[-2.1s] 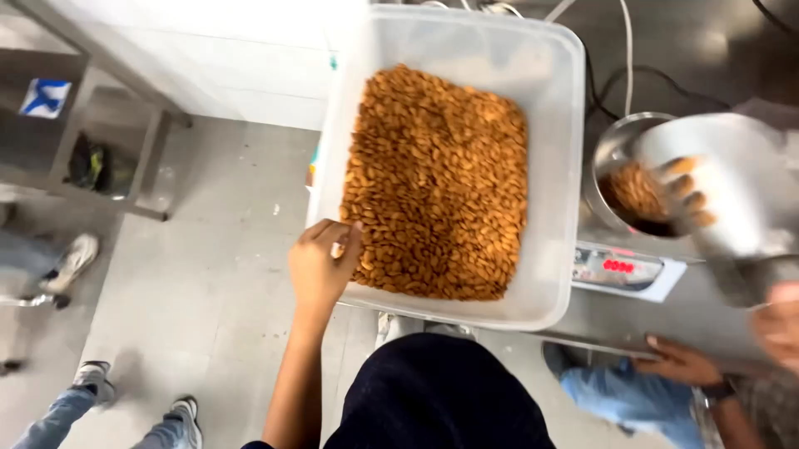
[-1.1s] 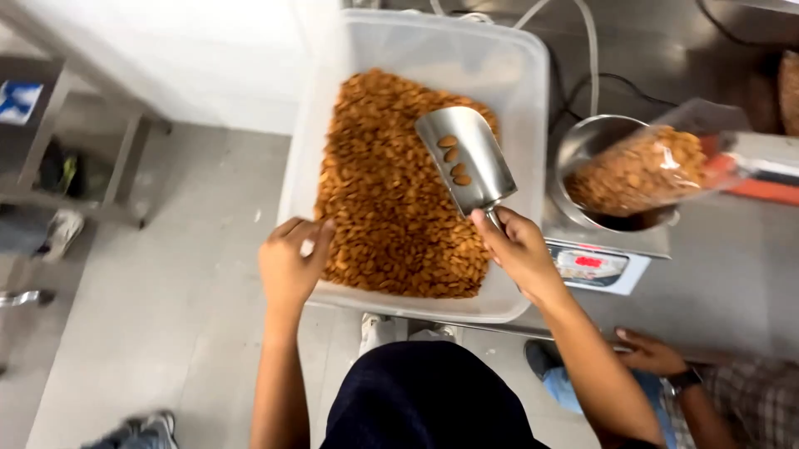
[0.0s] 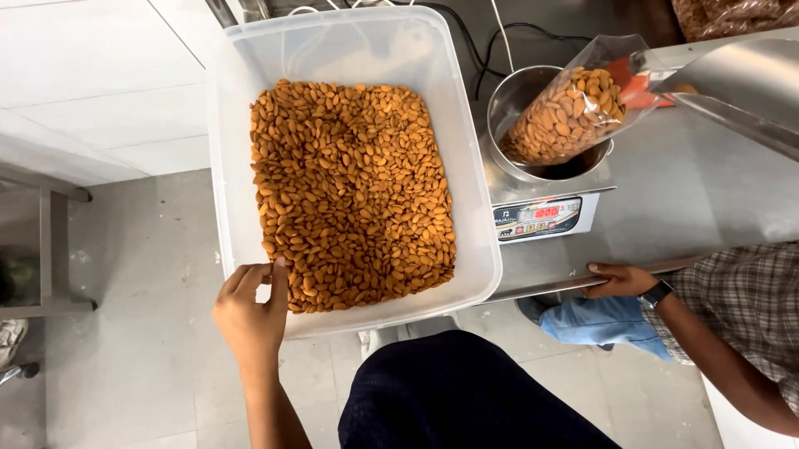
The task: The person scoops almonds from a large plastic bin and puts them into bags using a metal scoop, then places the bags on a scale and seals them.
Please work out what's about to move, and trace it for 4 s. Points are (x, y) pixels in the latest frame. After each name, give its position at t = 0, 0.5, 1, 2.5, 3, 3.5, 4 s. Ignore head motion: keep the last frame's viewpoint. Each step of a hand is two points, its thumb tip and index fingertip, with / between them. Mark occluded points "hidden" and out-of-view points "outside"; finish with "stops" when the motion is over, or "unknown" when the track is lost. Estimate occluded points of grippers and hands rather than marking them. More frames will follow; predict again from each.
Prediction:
metal scoop: (739, 90) (730, 70) (436, 162) (373, 92) (402, 190) (420, 222) (405, 214)
left hand: (280, 259)/(273, 273) (282, 259)/(275, 273) (281, 255)/(276, 269) (253, 251)/(234, 242) (260, 244)/(242, 234) (259, 251)/(248, 246) (281, 225)/(290, 193)
right hand: (599, 253)/(586, 265) (597, 253)/(585, 264) (496, 244)/(516, 213) (369, 98)/(399, 96) (423, 203)/(445, 186) (432, 258)/(454, 238) (445, 263)/(449, 237)

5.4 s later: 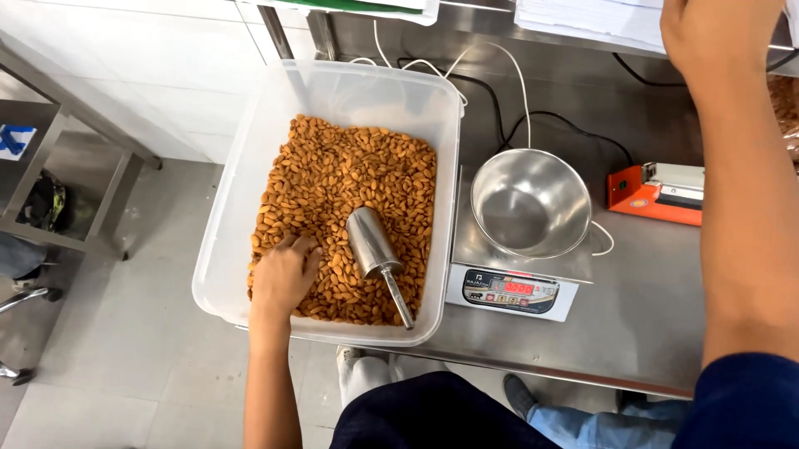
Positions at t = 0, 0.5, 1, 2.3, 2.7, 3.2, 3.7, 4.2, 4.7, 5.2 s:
empty clear plastic bag: hidden hidden hidden (390, 282) (404, 298) (375, 377) (347, 422) (410, 398) (421, 392) (427, 390)
left hand: (318, 250)/(310, 245) (317, 252)/(309, 249) (319, 252)/(313, 248) (335, 217)/(357, 225) (365, 236)/(362, 217) (366, 378)/(356, 360) (345, 425)/(331, 416) (400, 446)/(397, 420) (407, 400)/(410, 396) (389, 410)/(367, 392)

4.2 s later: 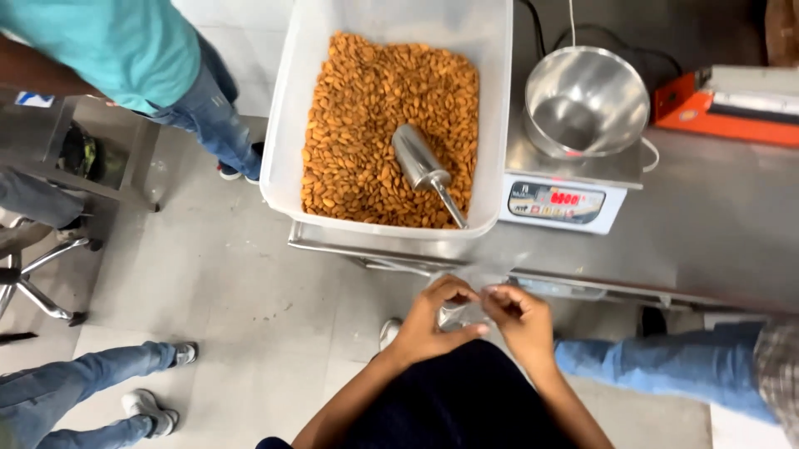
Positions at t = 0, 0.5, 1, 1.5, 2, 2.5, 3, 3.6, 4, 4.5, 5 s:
empty clear plastic bag: (481, 289) (485, 292) (492, 288) (463, 308) (459, 302) (446, 301) (440, 298) (445, 295) (436, 293) (469, 278) (435, 285)
left hand: (480, 324)/(475, 301) (473, 300)/(474, 297) (461, 301)/(438, 287) (474, 314)/(447, 303) (442, 304)/(446, 305) (413, 294)/(419, 307) (409, 291)/(417, 304) (408, 279)/(421, 294) (402, 267)/(410, 281) (436, 269)/(444, 293) (384, 209)/(401, 230)
right hand: (487, 301)/(486, 292) (483, 305)/(487, 294) (485, 296)/(489, 288) (478, 309)/(480, 299) (475, 301)/(478, 298) (460, 320)/(463, 310) (462, 305)/(454, 308) (470, 295)/(468, 307) (460, 300)/(456, 313) (510, 220)/(514, 245) (495, 255)/(500, 288)

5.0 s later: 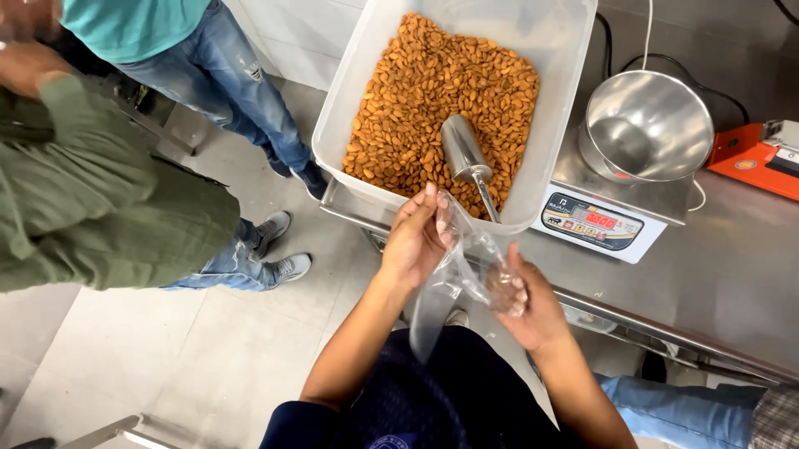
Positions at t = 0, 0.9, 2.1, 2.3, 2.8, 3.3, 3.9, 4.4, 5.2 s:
empty clear plastic bag: (459, 268) (488, 246) (493, 265) (503, 267) (540, 273) (638, 220) (652, 203) (668, 98) (466, 73)
left hand: (425, 188)/(438, 209) (438, 187)/(451, 195) (436, 243)/(441, 254) (437, 243)/(448, 242) (377, 338)/(460, 331) (235, 227)/(332, 180) (244, 206)/(328, 150) (571, 60)/(598, 61) (348, 100)/(368, 97)
right hand: (521, 250)/(521, 282) (548, 237)/(536, 259) (586, 248)/(573, 284) (588, 259)/(568, 291) (623, 239)/(589, 269) (756, 232)/(715, 251) (771, 241)/(718, 251) (780, 115)/(758, 121) (435, 104)/(443, 95)

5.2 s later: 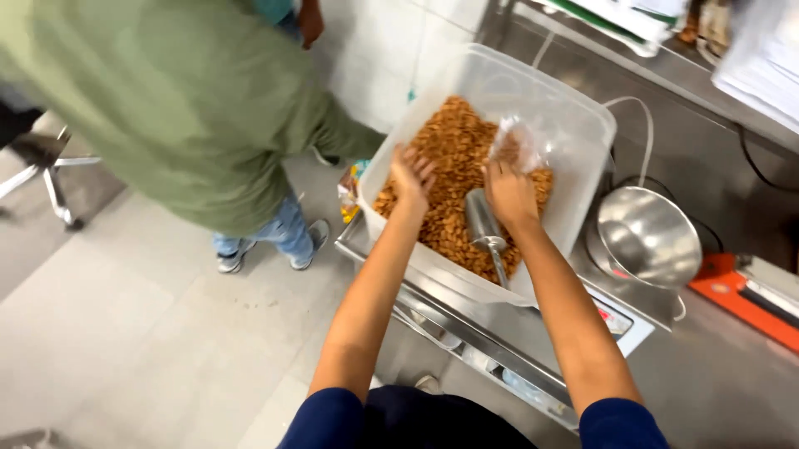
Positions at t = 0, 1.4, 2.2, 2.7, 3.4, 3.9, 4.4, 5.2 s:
empty clear plastic bag: (519, 147) (557, 222) (564, 172) (558, 175) (643, 196) (728, 195) (687, 222) (666, 222)
left hand: (403, 142)/(419, 143) (536, 211)/(544, 182) (540, 211)/(558, 188) (537, 201)/(540, 171) (612, 161)/(628, 151) unknown
right hand: (484, 167)/(493, 161) (580, 246)/(584, 236) (527, 167)/(553, 141) (535, 153)/(554, 131) (559, 171)/(568, 160) (763, 190)/(757, 174) (777, 241)/(770, 231) (618, 197)/(601, 183)

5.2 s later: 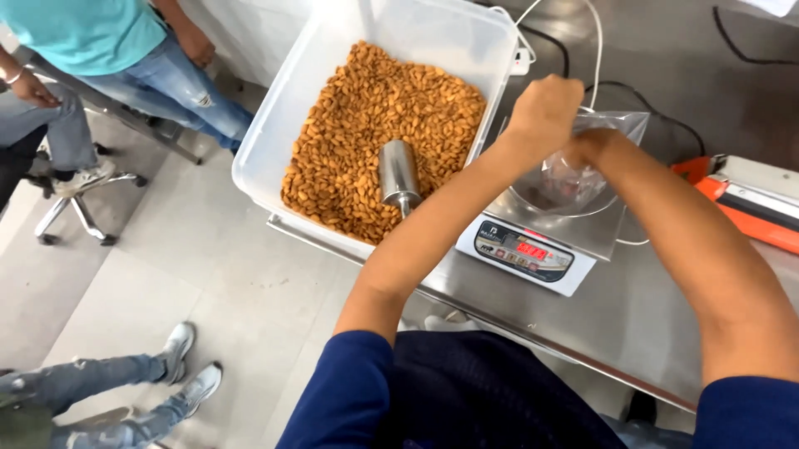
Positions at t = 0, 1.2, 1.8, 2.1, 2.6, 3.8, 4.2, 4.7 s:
empty clear plastic bag: (584, 160) (575, 175) (576, 177) (578, 173) (569, 179) (569, 181) (571, 179) (562, 195)
left hand: (561, 110)/(567, 102) (567, 110)/(577, 102) (566, 110)/(576, 107) (561, 107)/(571, 100) (565, 119)/(569, 114) (555, 118)/(560, 107) (588, 137)/(556, 116) (522, 163)/(514, 153)
right hand: (532, 140)/(515, 127) (561, 183)/(558, 186) (575, 206)/(564, 204) (570, 198)/(554, 196) (575, 186)/(550, 184) (586, 166)/(562, 158) (630, 148)/(627, 135) (581, 191)/(599, 158)

